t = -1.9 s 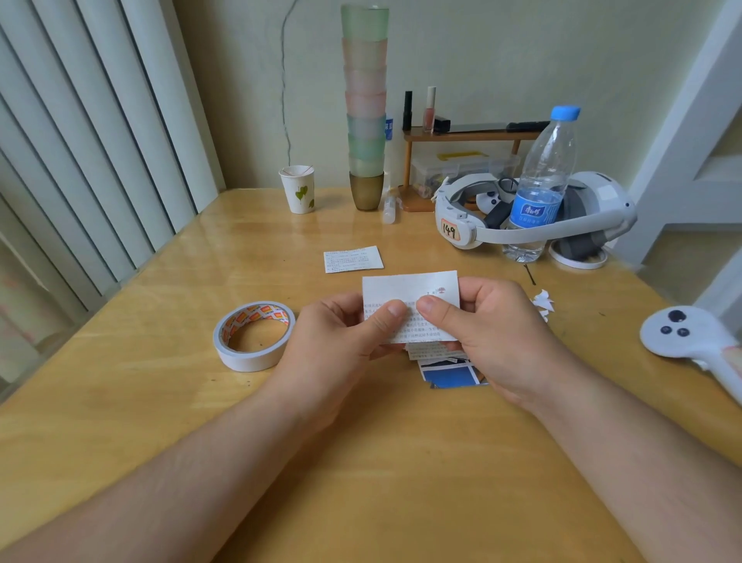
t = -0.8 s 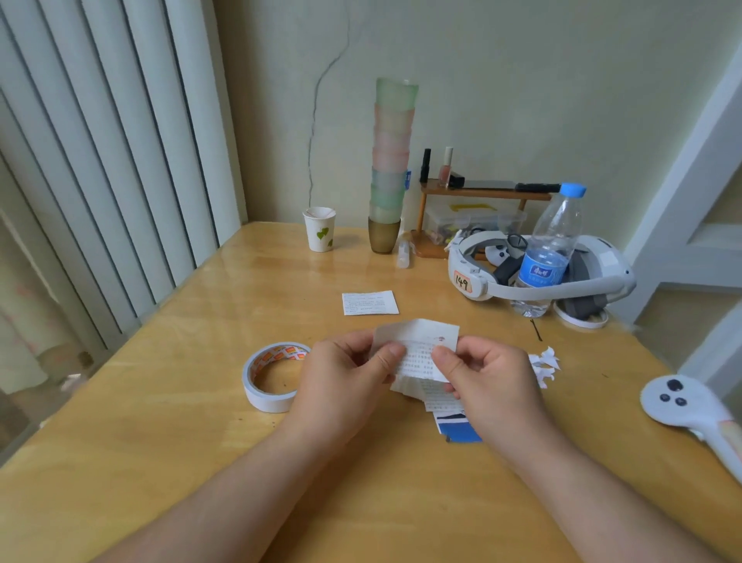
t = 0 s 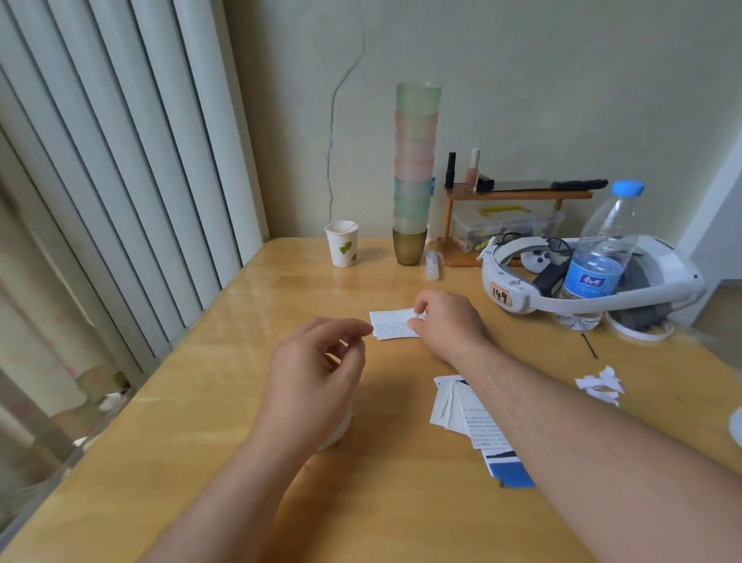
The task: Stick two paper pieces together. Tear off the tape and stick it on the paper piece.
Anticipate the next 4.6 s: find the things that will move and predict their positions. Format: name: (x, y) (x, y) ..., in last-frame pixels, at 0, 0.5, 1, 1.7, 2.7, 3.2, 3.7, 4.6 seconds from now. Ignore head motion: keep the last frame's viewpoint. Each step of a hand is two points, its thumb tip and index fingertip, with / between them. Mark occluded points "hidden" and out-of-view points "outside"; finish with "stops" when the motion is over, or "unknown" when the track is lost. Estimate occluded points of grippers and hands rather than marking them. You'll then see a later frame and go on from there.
roll of white double-sided tape: (336, 432) (321, 432) (398, 427) (425, 423) (424, 437) (430, 437) (424, 441) (426, 461)
left hand: (355, 343)/(375, 332) (324, 357)/(367, 351) (397, 435)/(409, 336) (426, 423)/(424, 371) (416, 413)/(417, 425) (424, 405)/(419, 416) (427, 404)/(418, 413) (442, 393)/(429, 409)
right hand: (414, 317)/(417, 314) (453, 348)/(432, 353) (434, 403)/(418, 384) (435, 407)/(430, 404) (433, 414)/(433, 421) (440, 402)/(440, 413) (444, 398)/(441, 398) (451, 387)/(448, 400)

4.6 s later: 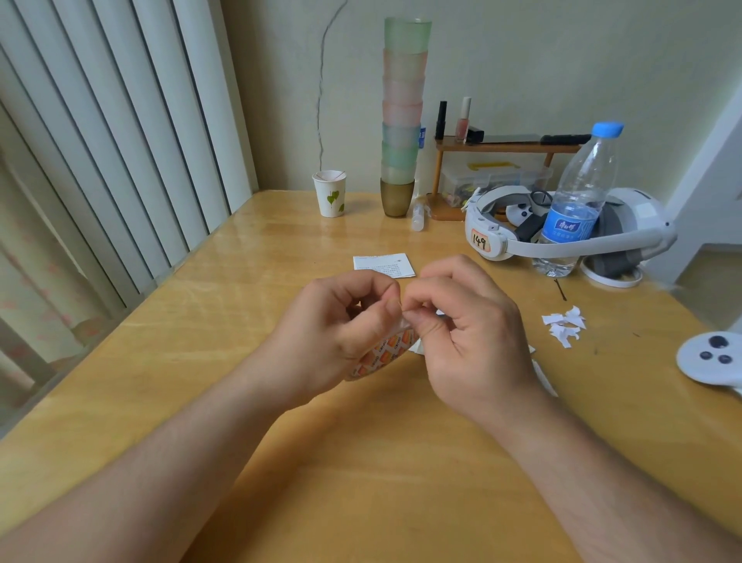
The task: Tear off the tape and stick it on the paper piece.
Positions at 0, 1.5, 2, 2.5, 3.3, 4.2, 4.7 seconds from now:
roll of white double-sided tape: (381, 351) (313, 342) stops
small white piece of tape: hidden (407, 281) (395, 281) (404, 294) (420, 304) (430, 299) (421, 303)
left hand: (404, 302)/(393, 319) (391, 275)/(425, 289) (383, 281)/(400, 288) (360, 279)/(410, 301) (382, 273)/(447, 303) (432, 371)/(438, 282) (446, 372)/(438, 302)
right hand: (415, 301)/(411, 311) (432, 296)/(404, 283) (405, 303)/(395, 273) (413, 286)/(408, 282) (419, 295)/(424, 297) (430, 299)/(427, 304) (433, 306)/(418, 312)

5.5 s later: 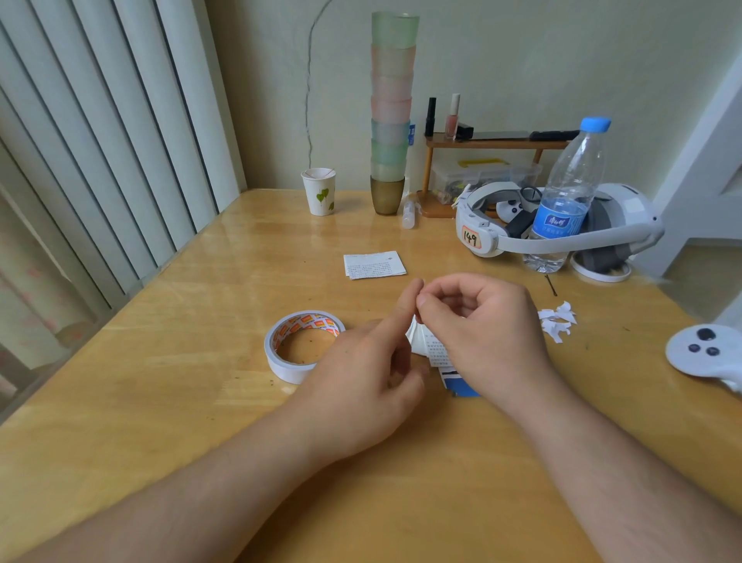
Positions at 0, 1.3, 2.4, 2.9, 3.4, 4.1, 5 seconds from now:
small white piece of tape: (419, 294) (424, 286) (434, 288) (434, 289) (432, 290) (433, 286) (434, 273)
left hand: (423, 366)/(425, 273) (407, 343)/(452, 299) (411, 349)/(437, 270) (414, 350)/(438, 280) (413, 348)/(441, 276) (416, 356)/(433, 273) (426, 375)/(426, 256)

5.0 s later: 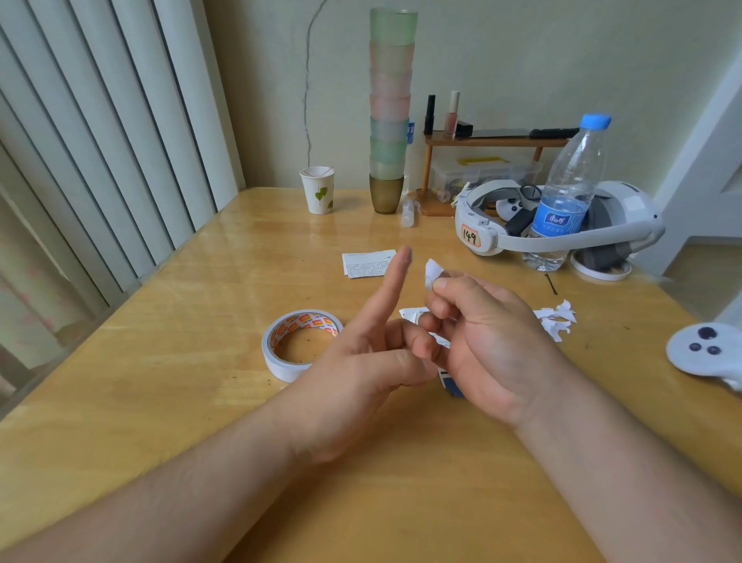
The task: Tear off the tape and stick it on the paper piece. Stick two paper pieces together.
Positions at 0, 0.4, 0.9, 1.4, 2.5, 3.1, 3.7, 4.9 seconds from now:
small white piece of tape: (432, 272) (431, 273) (545, 312) hidden hidden hidden hidden hidden
white paper piece with printed text: (439, 350) (439, 350) (439, 350) (439, 350) (479, 341) (476, 314) (450, 324) (466, 319)
left hand: (424, 375)/(424, 254) (417, 370)/(417, 252) (437, 365)/(472, 320) (427, 353)/(464, 317) (410, 340)/(449, 308) (393, 338)/(433, 284) (366, 353)/(435, 296) (401, 332)/(440, 284)
right hand: (428, 285)/(431, 291) (425, 284)/(427, 289) (557, 311)/(551, 326) (529, 298)/(518, 303) (474, 347)/(488, 332) (472, 304)/(460, 303) (456, 303)/(441, 312) (450, 291)/(425, 291)

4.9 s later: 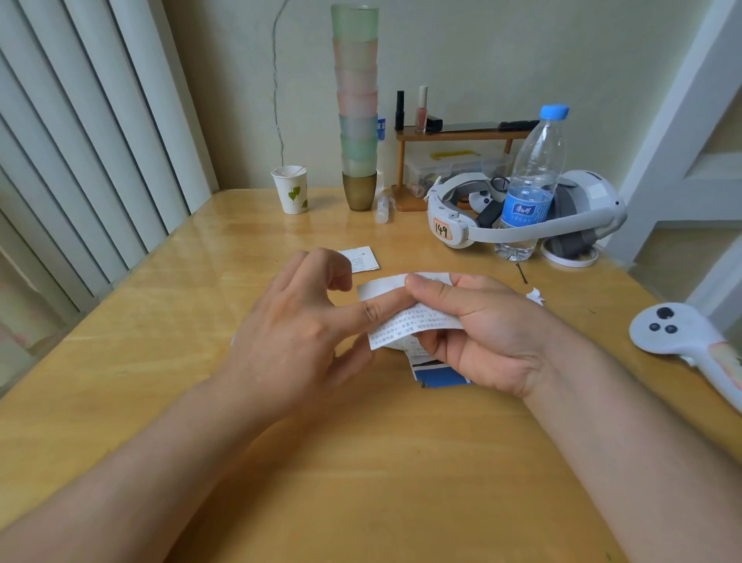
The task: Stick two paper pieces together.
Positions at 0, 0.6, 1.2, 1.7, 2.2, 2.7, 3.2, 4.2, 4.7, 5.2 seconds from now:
white paper piece with printed text: (410, 310) (404, 290) (410, 285) (410, 295) (411, 293) (410, 285) (409, 289) (402, 290) (379, 289) (374, 284)
white paper piece with printed text: (424, 353) (424, 353) (424, 353) (424, 353) (424, 353) (424, 353) (424, 353) (424, 353) (424, 353) (428, 335)
left hand: (367, 328)/(402, 277) (366, 337)/(392, 268) (365, 354)/(394, 267) (362, 346)/(397, 273) (372, 364)/(402, 273) (367, 337)/(390, 254) (367, 335)/(389, 256) (375, 290)/(394, 294) (356, 294)/(375, 306) (353, 291)/(368, 301)
right hand: (410, 284)/(390, 286) (415, 274)/(404, 271) (418, 273)/(406, 274) (415, 284)/(405, 285) (414, 283)/(403, 279) (407, 278)/(389, 275) (403, 287)/(390, 278) (408, 287)/(400, 286) (443, 271)/(430, 289) (422, 349)/(430, 307)

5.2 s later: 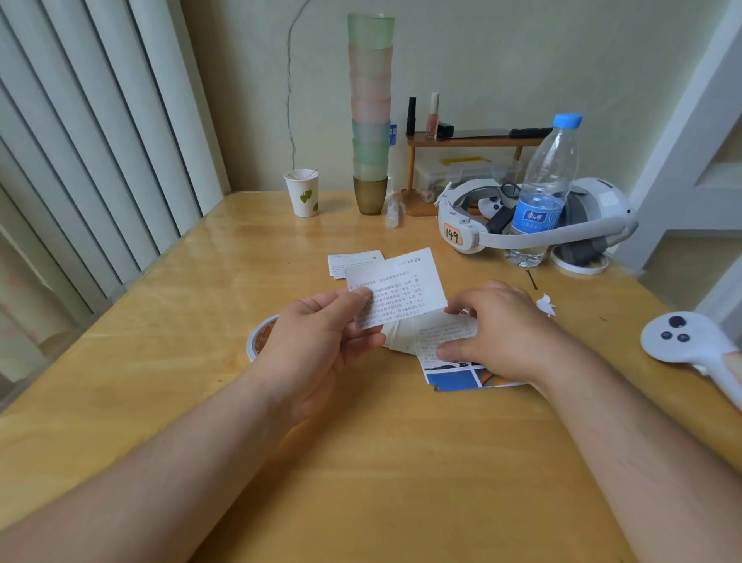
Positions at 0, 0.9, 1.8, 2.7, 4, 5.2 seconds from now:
white paper piece with printed text: (397, 288) (397, 272) (412, 290) (410, 292) (414, 296) (400, 305)
white paper piece with printed text: (445, 339) (415, 304) (418, 298) (412, 297) (414, 298) (399, 304)
left hand: (368, 294)/(383, 304) (376, 299)/(405, 303) (369, 295)/(410, 299) (381, 301)/(404, 299) (378, 308)/(401, 300) (388, 304)/(404, 295)
right hand: (434, 352)/(442, 311) (440, 282)/(437, 272) (439, 274)/(439, 272) (433, 278)/(438, 270) (414, 301)/(403, 286) (409, 305)/(399, 291)

